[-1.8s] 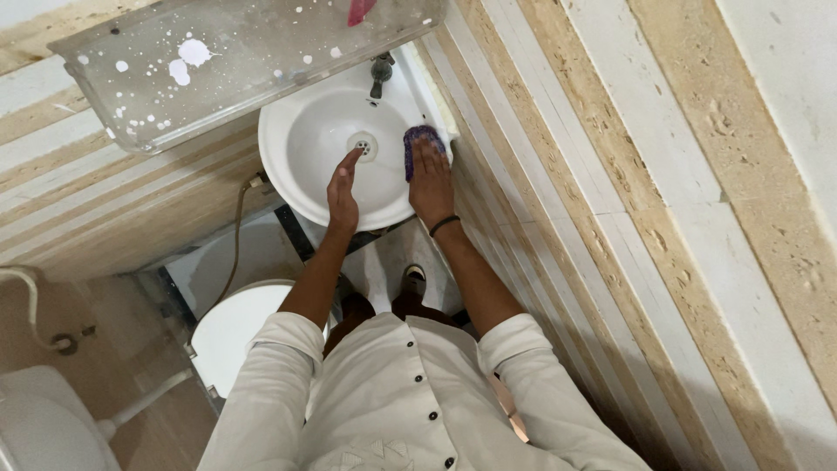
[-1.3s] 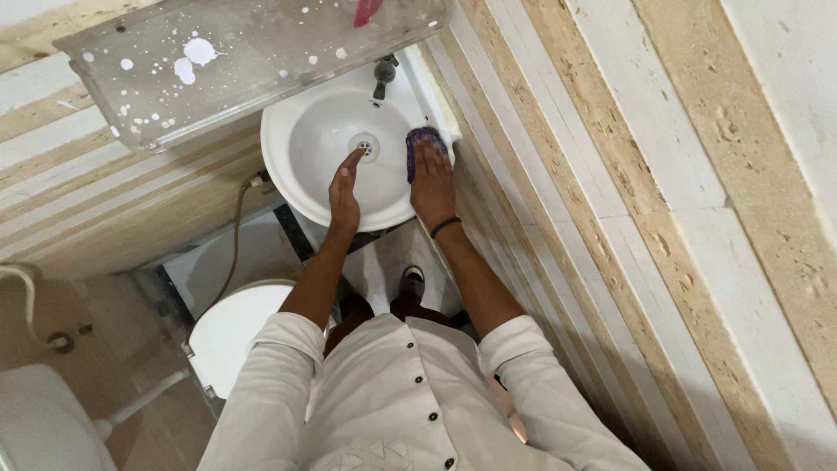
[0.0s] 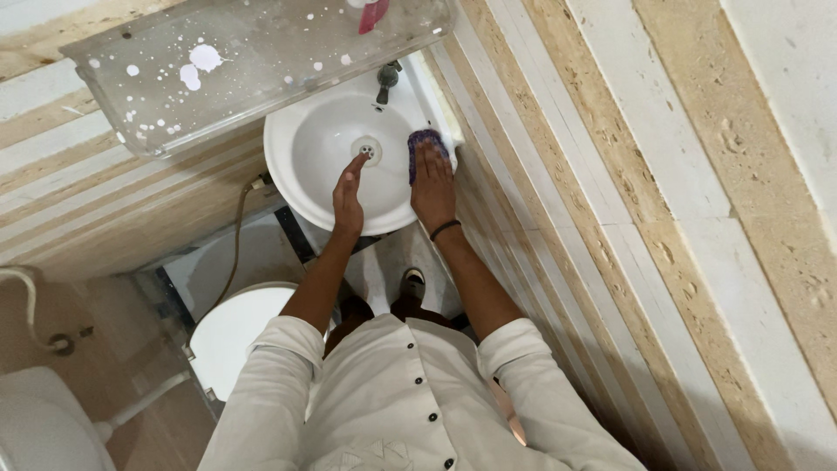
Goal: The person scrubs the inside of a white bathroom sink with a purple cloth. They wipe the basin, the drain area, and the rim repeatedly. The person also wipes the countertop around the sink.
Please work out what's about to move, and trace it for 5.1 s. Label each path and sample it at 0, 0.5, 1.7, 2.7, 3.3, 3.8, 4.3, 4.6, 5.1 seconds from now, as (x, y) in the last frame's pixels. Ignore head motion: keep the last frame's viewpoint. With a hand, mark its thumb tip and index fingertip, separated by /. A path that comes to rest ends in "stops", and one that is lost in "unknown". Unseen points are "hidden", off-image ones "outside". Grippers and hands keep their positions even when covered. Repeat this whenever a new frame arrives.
purple cloth: (425, 147) (422, 144) (406, 122) (405, 120) (410, 137) (413, 145) (424, 157) (425, 158) (426, 163)
left hand: (346, 172)/(362, 155) (346, 172)/(362, 156) (338, 149)/(353, 133) (341, 151)/(355, 136) (346, 159)/(362, 144) (350, 168)/(364, 151) (355, 180)/(366, 162) (353, 182)/(364, 161) (346, 181)/(360, 162)
right hand: (420, 177)/(421, 145) (418, 174)/(418, 143) (407, 161)/(403, 125) (408, 152)/(405, 120) (414, 167)/(409, 137) (417, 174)/(412, 144) (425, 186)/(420, 155) (423, 185)/(420, 160) (423, 186)/(429, 151)

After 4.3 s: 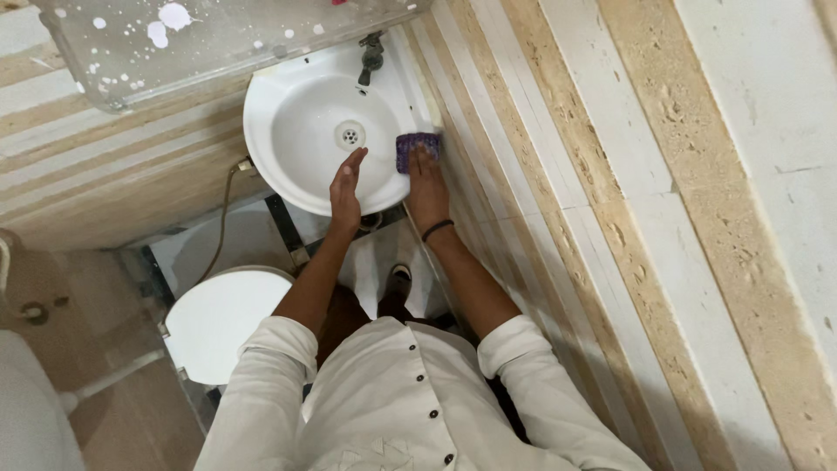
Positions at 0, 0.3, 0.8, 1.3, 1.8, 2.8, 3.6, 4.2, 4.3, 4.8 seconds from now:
purple cloth: (417, 149) (418, 151) (420, 156) (411, 167) (403, 172) (419, 154) (406, 178) (379, 184) (374, 183) (354, 181)
left hand: (346, 166)/(359, 149) (344, 167)/(357, 149) (338, 166)/(354, 149) (335, 167)/(353, 153) (331, 169)/(349, 154) (334, 171)/(351, 157) (317, 186)/(335, 169) (303, 186)/(321, 166) (300, 186)/(319, 166) (283, 185)/(298, 165)
right hand: (417, 178)/(414, 148) (415, 178)/(414, 152) (415, 179)/(423, 144) (407, 191)/(414, 162) (398, 195)/(405, 166) (419, 177)/(423, 145) (404, 199)/(408, 171) (378, 204)/(381, 173) (375, 204)/(375, 173) (357, 199)/(354, 170)

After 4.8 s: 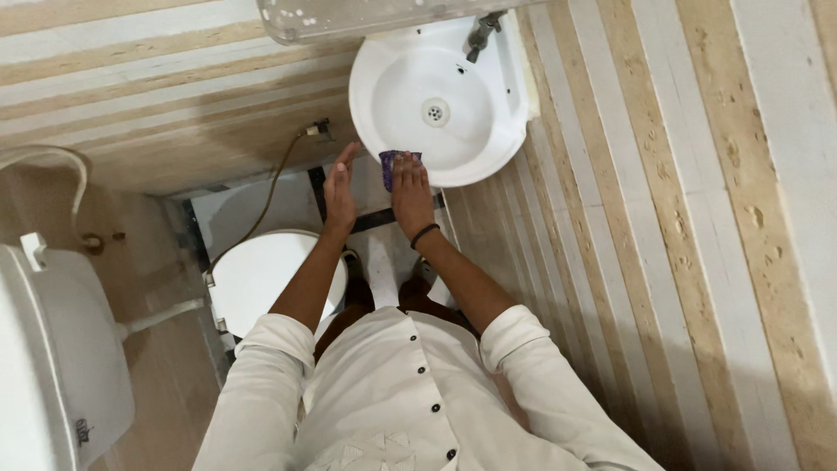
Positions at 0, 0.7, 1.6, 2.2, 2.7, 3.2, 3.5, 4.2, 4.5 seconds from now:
purple cloth: (399, 167) (378, 151) (362, 131) (366, 113) (363, 126) (368, 141) (372, 147) (398, 161) (409, 168)
left hand: (339, 164)/(352, 146) (315, 152)/(328, 134) (303, 137)/(317, 121) (303, 134)/(315, 120) (306, 144)/(319, 128) (312, 151)/(325, 134) (322, 154)/(333, 138) (353, 154)/(365, 136) (371, 148)/(384, 132)
right hand: (398, 186)/(401, 157) (384, 178)/(379, 140) (358, 158)/(355, 120) (358, 144)/(354, 108) (359, 157)/(349, 123) (367, 170)/(353, 136) (373, 175)/(358, 141) (399, 183)/(398, 146) (407, 186)/(410, 151)

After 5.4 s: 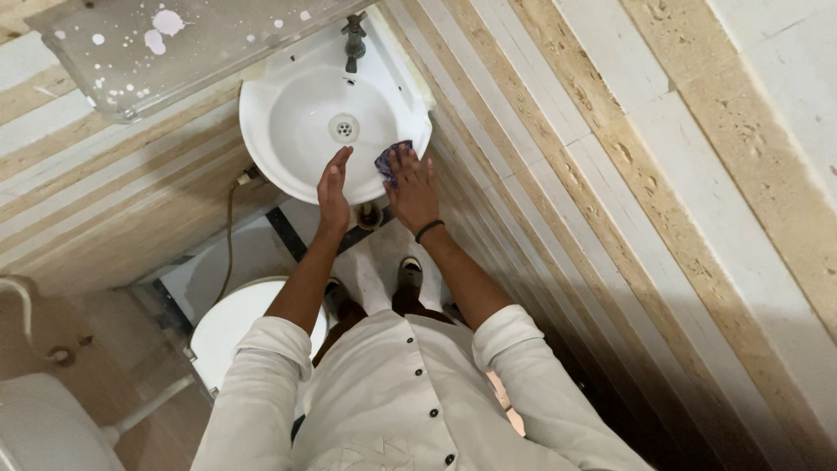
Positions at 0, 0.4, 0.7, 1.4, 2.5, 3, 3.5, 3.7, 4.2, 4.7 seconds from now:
purple cloth: (395, 158) (404, 147) (406, 140) (395, 129) (402, 133) (408, 143) (408, 143) (408, 140) (404, 138) (402, 155)
left hand: (331, 166)/(345, 149) (337, 160)/(351, 144) (339, 153)/(353, 137) (334, 136)/(349, 122) (338, 143)/(354, 129) (343, 154)/(357, 140) (347, 155)/(361, 141) stops
right hand: (385, 183)/(394, 152) (394, 172)/(405, 141) (396, 166)/(407, 134) (387, 156)/(396, 121) (395, 159)/(406, 125) (398, 169)/(413, 138) (400, 168)/(414, 136) (402, 167)/(416, 133) (398, 163)/(413, 129) (397, 183)/(410, 148)

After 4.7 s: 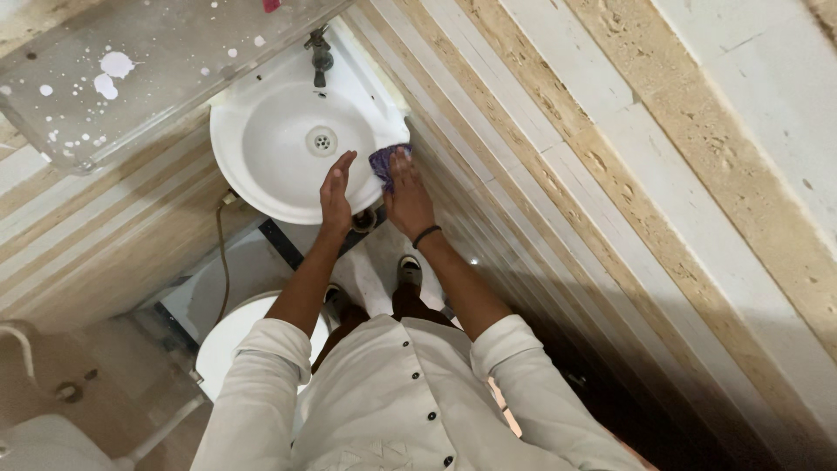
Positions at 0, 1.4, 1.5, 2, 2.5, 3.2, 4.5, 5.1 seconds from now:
purple cloth: (388, 162) (387, 166) (386, 168) (363, 183) (341, 192) (327, 196) (299, 151) (308, 148)
left hand: (336, 169)/(349, 153) (324, 184)/(337, 165) (321, 185)/(334, 166) (306, 191)/(318, 171) (283, 202)/(293, 180) (263, 218)/(271, 195) (244, 204)/(254, 184) (236, 196)/(244, 175)
right hand: (386, 190)/(395, 154) (383, 195)/(391, 159) (381, 196)/(389, 161) (363, 210)/(364, 175) (345, 217)/(340, 181) (333, 224)/(324, 186) (301, 181)/(297, 146) (304, 176)/(309, 149)

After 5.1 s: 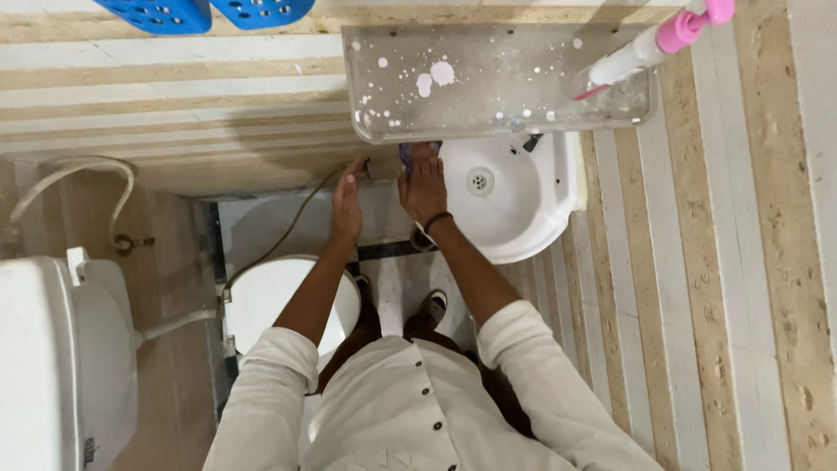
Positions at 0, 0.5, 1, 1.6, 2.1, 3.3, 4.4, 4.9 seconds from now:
purple cloth: (417, 154) (411, 162) (412, 163) (413, 165) (410, 186) (412, 178) (424, 158) (415, 186)
left hand: (349, 175)/(360, 155) (352, 173)/(362, 156) (354, 173)/(364, 156) (357, 181)/(367, 163) (360, 191)/(371, 171) (366, 187)/(376, 170) (368, 185)/(378, 170) (370, 192)/(383, 174)
right hand: (400, 177)/(416, 155) (395, 191)/(412, 156) (405, 161)/(422, 150) (396, 194)/(412, 159) (400, 211)/(413, 176) (400, 198)/(421, 173) (401, 172)/(429, 156) (410, 204)/(421, 180)

